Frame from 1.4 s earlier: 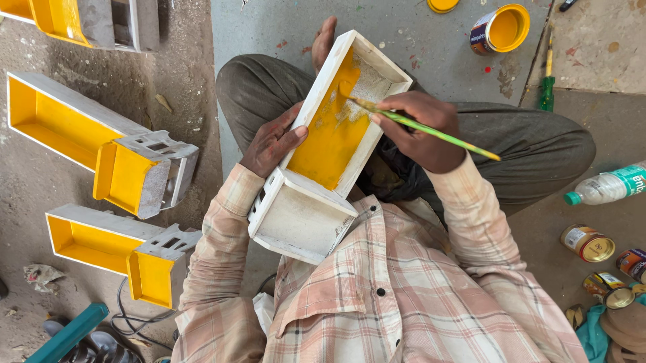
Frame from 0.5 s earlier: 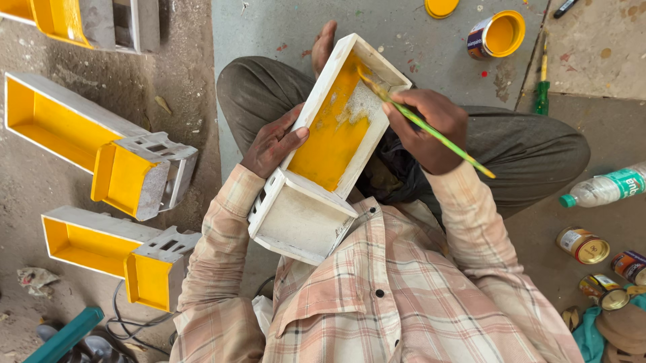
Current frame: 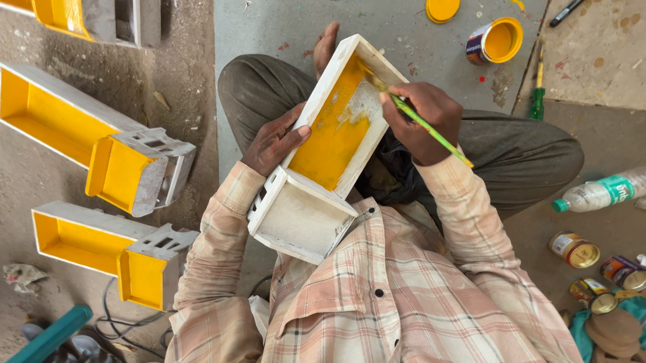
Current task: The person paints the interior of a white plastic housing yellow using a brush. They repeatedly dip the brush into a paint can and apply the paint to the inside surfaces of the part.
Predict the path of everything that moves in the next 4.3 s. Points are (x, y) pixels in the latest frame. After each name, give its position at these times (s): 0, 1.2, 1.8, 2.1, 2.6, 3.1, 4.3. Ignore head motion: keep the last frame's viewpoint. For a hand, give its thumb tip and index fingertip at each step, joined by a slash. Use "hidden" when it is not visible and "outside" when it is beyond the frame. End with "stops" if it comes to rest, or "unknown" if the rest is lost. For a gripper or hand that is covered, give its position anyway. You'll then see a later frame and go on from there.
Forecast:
long paintbrush with light green handle: (416, 118) (427, 122) (419, 144) (435, 97) (401, 149) (418, 135) (405, 147)
left hand: (307, 128)/(313, 103) (310, 129)/(318, 106) (310, 129)/(316, 106) (311, 134)/(318, 109) (312, 131)/(319, 109) (314, 130)/(319, 107) (317, 136)/(323, 111)
right hand: (387, 97)/(399, 92) (386, 99)/(393, 94) (373, 146)/(375, 137) (386, 99)/(391, 91) (361, 152)/(363, 140) (388, 114)/(395, 109) (357, 160)/(357, 150)

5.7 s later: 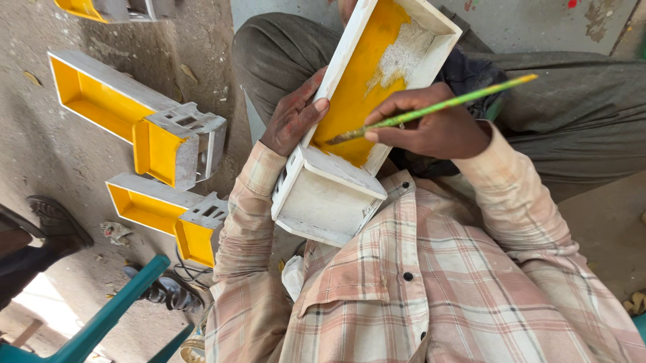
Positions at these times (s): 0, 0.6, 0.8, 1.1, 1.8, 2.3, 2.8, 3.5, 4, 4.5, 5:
white truck-shaped housing with partly yellow interior: (355, 120) (356, 117) (356, 116) (357, 116) (363, 110) (357, 119) (359, 122) (363, 124) (363, 148) (334, 160) (334, 159)
long paintbrush with light green handle: (430, 110) (489, 72) (443, 107) (495, 89) (511, 72) (500, 74) (471, 94) (530, 67) (601, 78) outside (632, 51)
left hand: (324, 103)/(330, 68) (324, 98)/(329, 63) (323, 97)/(329, 63) (327, 97)/(331, 62) (329, 91)/(336, 58) (325, 99)/(330, 66) (328, 103)/(336, 70) (335, 104)/(343, 71) (345, 137)/(346, 103) (311, 143)/(313, 113) (313, 144)/(315, 113)
right hand: (375, 138)/(374, 125) (414, 92)/(414, 87) (396, 136)/(393, 125) (419, 120)/(418, 108) (434, 101)/(437, 91) (435, 110)/(434, 98) (418, 136)/(415, 123) (462, 95)/(462, 80) (587, 75)/(589, 69) (605, 41)/(610, 40) (596, 24)/(602, 23)

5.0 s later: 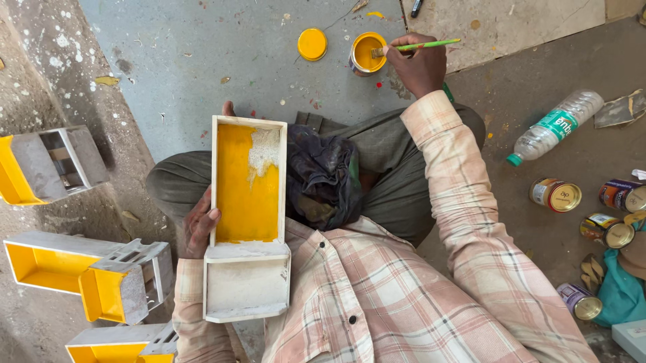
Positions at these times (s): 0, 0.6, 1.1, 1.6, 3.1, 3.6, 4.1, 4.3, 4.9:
white truck-shaped housing with partly yellow interior: (248, 219) (245, 230) (218, 237) (197, 234) (205, 222) (209, 225) (213, 219) stops
long paintbrush with light green handle: (416, 46) (446, 61) (390, 128) (260, 162) (251, 165) (257, 173) (249, 160) (244, 203) (265, 154)
left hand: (217, 210)/(217, 184) (210, 224)/(216, 192) (183, 237)/(193, 199) (159, 230)/(172, 193) (171, 215)/(179, 181) (173, 219)/(185, 182) (177, 214)/(187, 179) (175, 215)/(185, 178) (180, 217)/(189, 180)
right hand: (379, 39)/(386, 38) (410, 47)/(415, 48) (365, 125)/(370, 118) (222, 165)/(226, 153) (213, 166)/(212, 155) (221, 173)/(224, 166) (207, 165)/(212, 156) (206, 201)/(204, 191) (229, 186)/(230, 175)

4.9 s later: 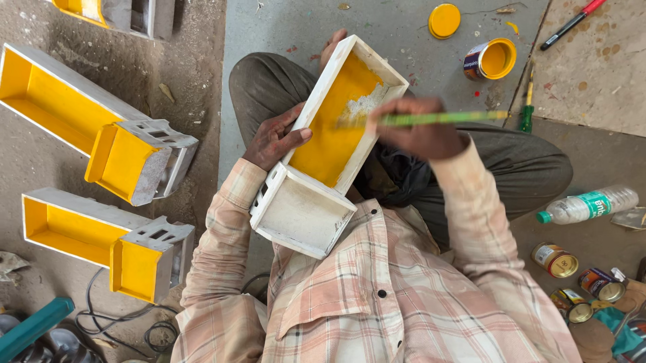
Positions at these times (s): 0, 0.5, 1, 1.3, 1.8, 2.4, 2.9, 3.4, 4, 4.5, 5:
long paintbrush with light green handle: (420, 120) (398, 151) (429, 116) (405, 151) (427, 120) (431, 116) (392, 157) (392, 132) (386, 174) (422, 111) (396, 171)
right hand: (371, 130)/(373, 121) (369, 137)/(373, 129) (386, 110)/(390, 102) (374, 135)/(379, 129) (392, 110)/(399, 102) (388, 108)/(392, 101) (352, 164)/(352, 154) (363, 116)/(368, 111) (347, 165)/(350, 154) (375, 108)/(379, 101) (356, 177)/(355, 168)

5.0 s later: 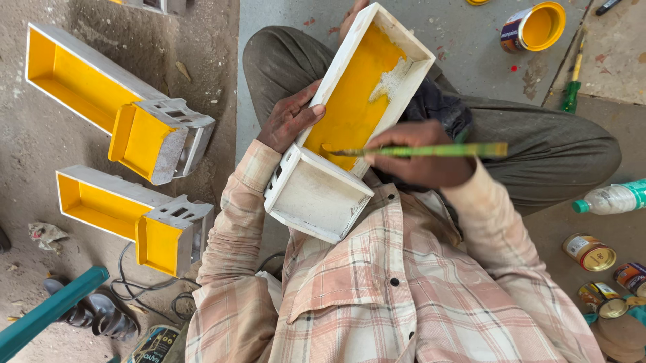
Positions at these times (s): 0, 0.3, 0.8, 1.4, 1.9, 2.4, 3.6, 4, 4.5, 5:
white truck-shaped housing with partly yellow interior: (343, 127) (344, 130) (344, 134) (344, 132) (344, 132) (345, 132) (343, 137) (343, 142) (343, 136) (317, 129)
long paintbrush with light green handle: (412, 151) (463, 98) (456, 135) (470, 103) (485, 102) (488, 110) (619, 54) (624, 79) (605, 125) (442, 92)
left hand: (322, 109)/(326, 83) (322, 113)/(326, 86) (322, 116)/(327, 88) (321, 113)/(327, 84) (322, 113)/(328, 83) (321, 114)/(326, 85) (326, 116)/(328, 84) (326, 121)/(328, 89) (325, 119)/(329, 87) (299, 111)/(303, 80)
right hand: (368, 158)/(367, 148) (417, 86)/(422, 79) (397, 130)/(401, 123) (413, 107)/(416, 99) (417, 114)/(418, 105) (436, 100)/(443, 93) (590, 22)/(588, 27) (603, 45)/(603, 48) (566, 100)/(570, 99) (397, 72)/(405, 68)

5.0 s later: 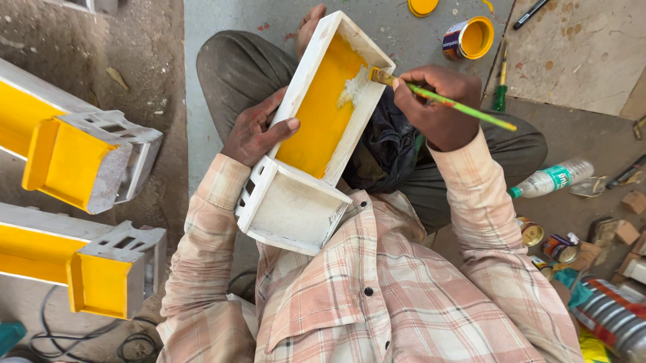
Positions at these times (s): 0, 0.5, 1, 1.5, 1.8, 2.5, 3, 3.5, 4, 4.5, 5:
white truck-shaped housing with partly yellow interior: (311, 138) (297, 139) (297, 142) (296, 144) (299, 143) (299, 144) (300, 145) (299, 146) (308, 148) stops
long paintbrush with light green handle: (440, 100) (415, 84) (423, 88) (425, 90) (405, 108) (421, 86) (405, 115) (424, 128) (435, 119) (421, 117) (418, 139)
left hand: (296, 121)/(291, 88) (282, 124)/(280, 88) (283, 129)/(280, 91) (284, 131)/(280, 93) (285, 131)/(282, 93) (286, 131)/(282, 93) stops
right hand: (396, 81)/(403, 77) (370, 73)/(377, 70) (371, 72)/(377, 70) (372, 74)/(379, 73) (361, 101)/(366, 100) (367, 96)/(373, 94) (362, 107)/(367, 107) (382, 114)/(388, 103) (380, 131)/(380, 122) (389, 96)/(396, 89) (381, 120)/(388, 111)

